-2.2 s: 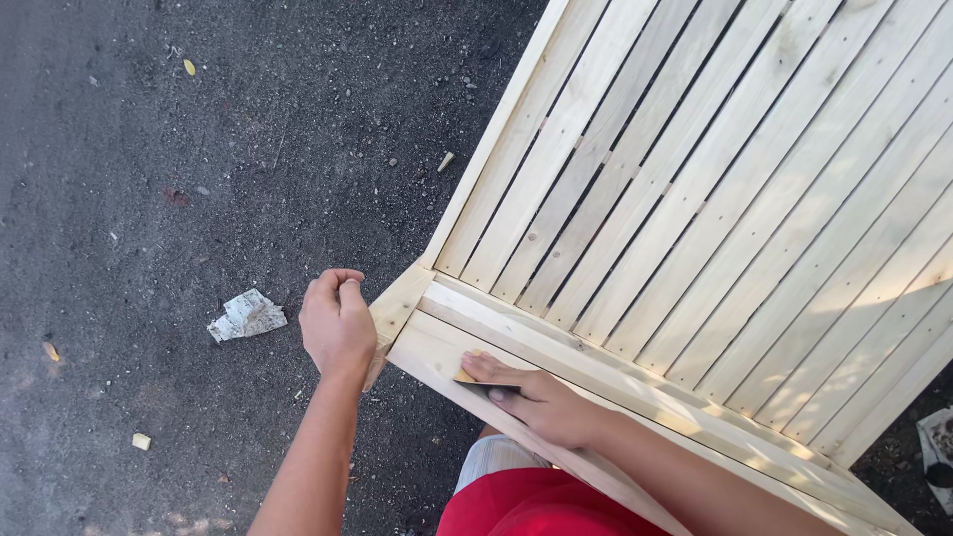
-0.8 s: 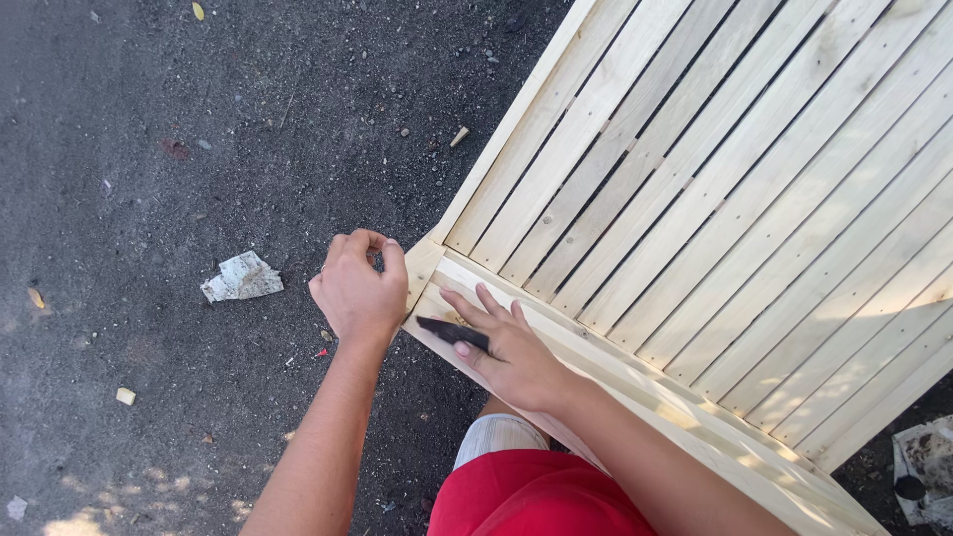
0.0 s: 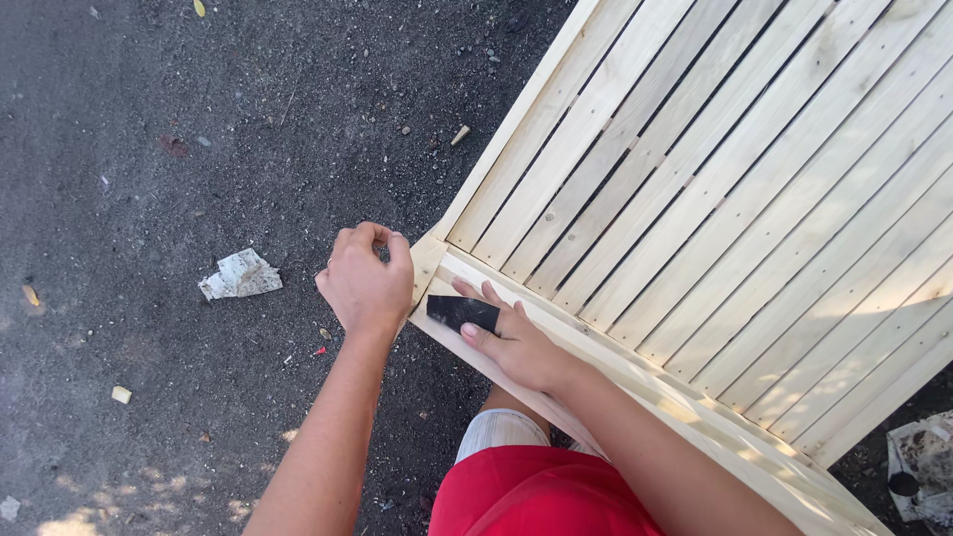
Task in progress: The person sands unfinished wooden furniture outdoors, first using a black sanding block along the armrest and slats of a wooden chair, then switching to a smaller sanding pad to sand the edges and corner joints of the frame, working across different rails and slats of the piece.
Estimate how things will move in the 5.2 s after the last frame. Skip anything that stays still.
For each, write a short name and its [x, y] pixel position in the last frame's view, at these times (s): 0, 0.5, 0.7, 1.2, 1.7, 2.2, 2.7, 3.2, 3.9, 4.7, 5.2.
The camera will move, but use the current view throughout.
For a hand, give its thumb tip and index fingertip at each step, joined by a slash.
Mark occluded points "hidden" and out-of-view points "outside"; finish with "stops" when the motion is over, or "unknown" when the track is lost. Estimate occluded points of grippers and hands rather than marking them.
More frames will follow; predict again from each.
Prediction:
black sandpaper piece with tan backing: [460, 313] [483, 335] [592, 336] [453, 277] [439, 262] [444, 263] [434, 262] [435, 263] [523, 312] [433, 263] [566, 349]
left hand: [394, 240]/[391, 244] [391, 237]/[389, 244] [392, 241]/[391, 246] [412, 267]/[405, 263] [403, 269]/[398, 268] [404, 274]/[400, 270] [414, 272]/[406, 258] [412, 271]/[406, 261] [416, 269]/[407, 262] [397, 271]/[397, 264] [386, 278]/[386, 275]
right hand: [482, 344]/[469, 300] [484, 351]/[472, 304] [596, 333]/[590, 303] [460, 285]/[453, 267] [441, 267]/[439, 258] [446, 269]/[441, 258] [450, 278]/[443, 265] [449, 278]/[436, 260] [520, 316]/[501, 299] [438, 270]/[424, 252] [573, 355]/[557, 337]

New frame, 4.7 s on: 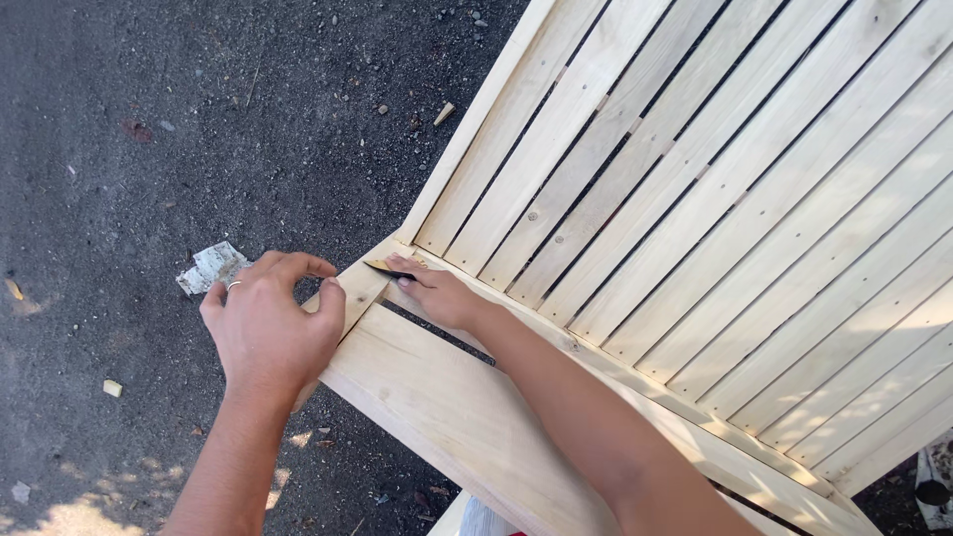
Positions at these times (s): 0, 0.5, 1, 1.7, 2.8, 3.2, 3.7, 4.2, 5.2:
black sandpaper piece with tan backing: [389, 271] [549, 365] [515, 348] [513, 344] [430, 291] [651, 411] [590, 380] [752, 446] [754, 512]
left hand: [325, 291]/[329, 281] [315, 298]/[320, 292] [322, 300]/[324, 290] [331, 298]/[328, 288] [303, 296]/[304, 285] [312, 302]/[311, 293] [293, 297]/[286, 267] [727, 448]/[682, 359] [753, 524]/[753, 508]
right hand: [394, 280]/[379, 258] [557, 373]/[540, 351] [517, 355]/[499, 333] [515, 348]/[501, 332] [430, 299]/[428, 273] [651, 416]/[649, 407] [593, 399]/[594, 411] [794, 454]/[757, 456] outside/[866, 521]

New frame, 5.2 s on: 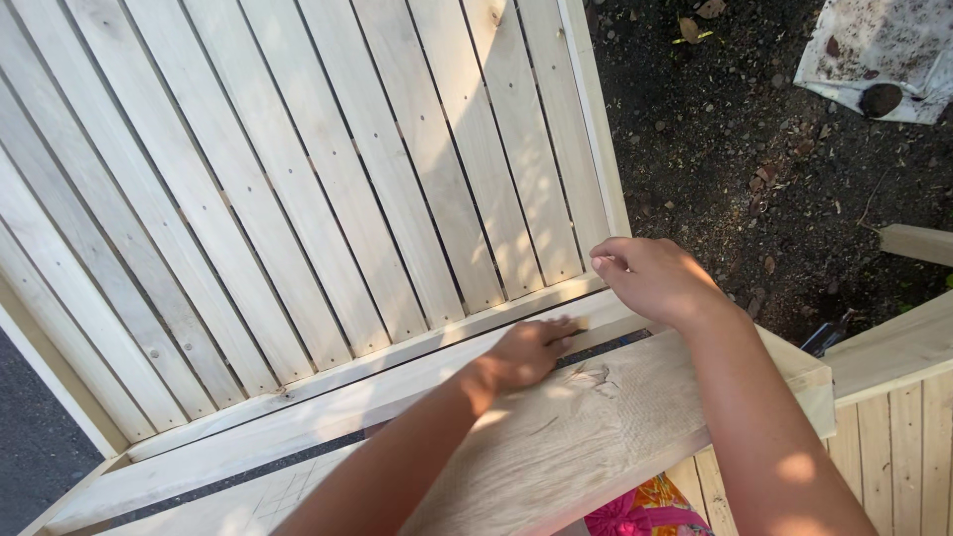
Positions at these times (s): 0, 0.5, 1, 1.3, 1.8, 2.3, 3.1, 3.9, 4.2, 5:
black sandpaper piece with tan backing: [572, 328] [596, 323] [475, 348] [619, 300] [594, 303] [588, 298] [589, 318] [626, 315] [483, 364] [588, 305]
left hand: [570, 341]/[576, 322] [596, 326]/[598, 310] [479, 354]/[485, 345] [614, 307]/[613, 293] [586, 312]/[589, 303] [593, 307]/[580, 305] [581, 331]/[573, 322] [610, 331]/[612, 307] [479, 372]/[483, 365] [583, 314]/[576, 313]
right hand: [597, 264]/[596, 257] [607, 259]/[606, 250] [660, 247]/[659, 241] [659, 239]/[656, 232] [656, 235]/[650, 227] [657, 234]/[650, 223] [653, 225]/[647, 211] [661, 230]/[656, 217] [658, 230]/[653, 219] [665, 242]/[662, 230]

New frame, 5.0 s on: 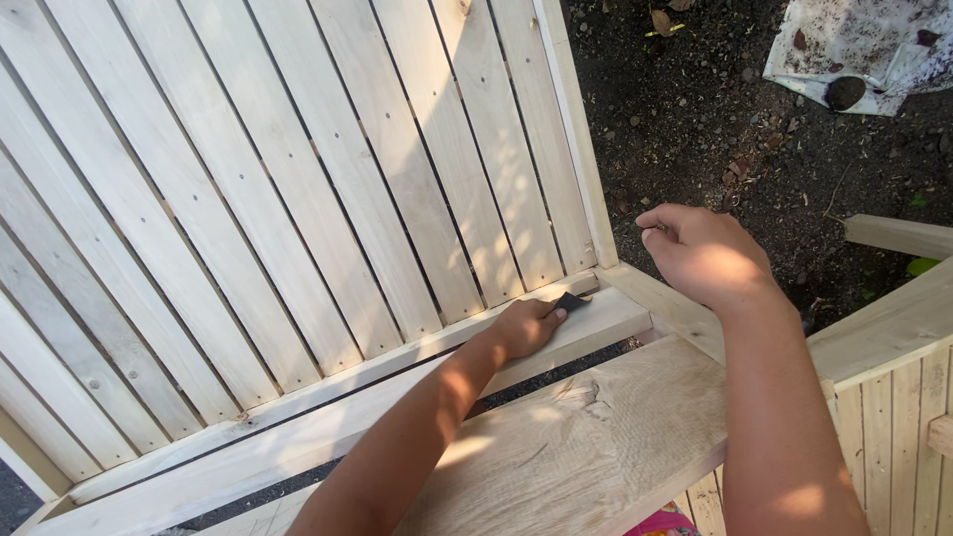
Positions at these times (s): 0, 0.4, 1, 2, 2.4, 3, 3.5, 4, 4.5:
black sandpaper piece with tan backing: [570, 302] [507, 331] [317, 401] [500, 349] [284, 418] [292, 394] [415, 359] [300, 404] [327, 391]
left hand: [566, 312]/[558, 311] [496, 339]/[500, 337] [316, 404]/[313, 407] [483, 367]/[486, 346] [287, 424]/[281, 428] [303, 391]/[299, 416] [412, 368]/[407, 378] [297, 412]/[293, 403] [319, 403]/[314, 391]
right hand: [649, 236]/[644, 223] [650, 233]/[645, 220] [642, 228]/[637, 216] [633, 232]/[629, 221] [633, 226]/[627, 217] [538, 308]/[513, 281] [524, 317]/[518, 315] [467, 375]/[460, 361] [455, 369]/[459, 363]

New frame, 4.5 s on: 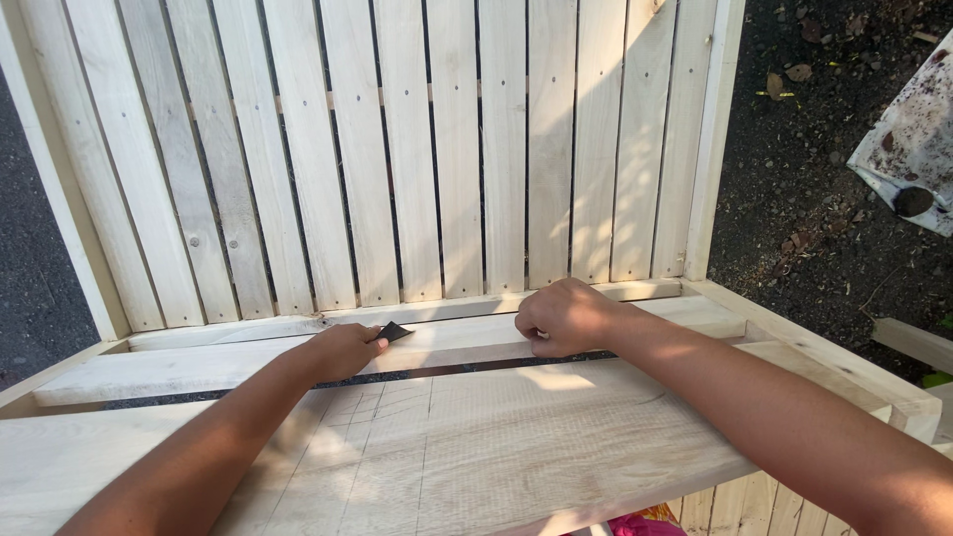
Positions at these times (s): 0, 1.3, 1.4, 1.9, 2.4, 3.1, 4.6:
black sandpaper piece with tan backing: [393, 332] [566, 350] [521, 357] [551, 359] [610, 329] [617, 319] [835, 283]
left hand: [387, 339]/[377, 328] [551, 361]/[568, 349] [509, 364]/[522, 355] [540, 366]/[562, 350] [606, 333]/[597, 313] [617, 325]/[597, 326] [821, 277]/[801, 303]
right hand: [539, 342]/[543, 338] [690, 255]/[685, 246] [691, 262]/[688, 252] [691, 259]/[691, 253] [685, 262]/[682, 252] [705, 244]/[698, 234] [855, 295]/[836, 276]

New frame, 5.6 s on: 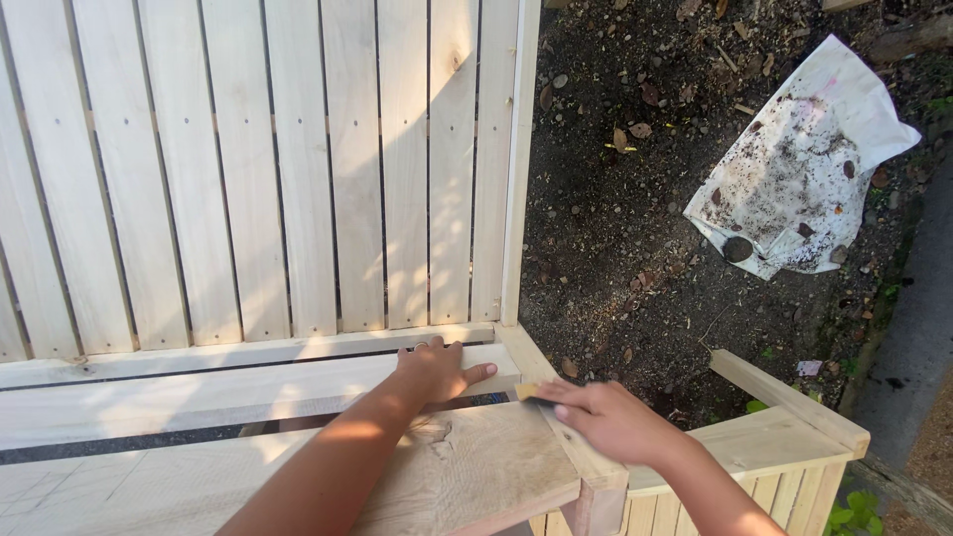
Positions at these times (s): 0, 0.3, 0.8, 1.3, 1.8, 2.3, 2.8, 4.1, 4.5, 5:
black sandpaper piece with tan backing: [532, 395] [505, 357] [505, 362] [522, 375] [514, 373] [502, 359] [520, 374] [522, 382] [497, 335] [515, 377]
left hand: [493, 369]/[457, 353] [468, 361]/[455, 357] [462, 368]/[447, 329] [473, 354]/[450, 332] [464, 358]/[448, 334] [464, 361]/[451, 328] stops
right hand: [564, 411]/[543, 389] [528, 372]/[518, 361] [517, 368]/[506, 357] [533, 378]/[520, 363] [523, 372]/[511, 360] [518, 365]/[509, 354] [543, 384]/[529, 374] [548, 393]/[530, 378] [506, 346]/[500, 336] [532, 391]/[523, 377]

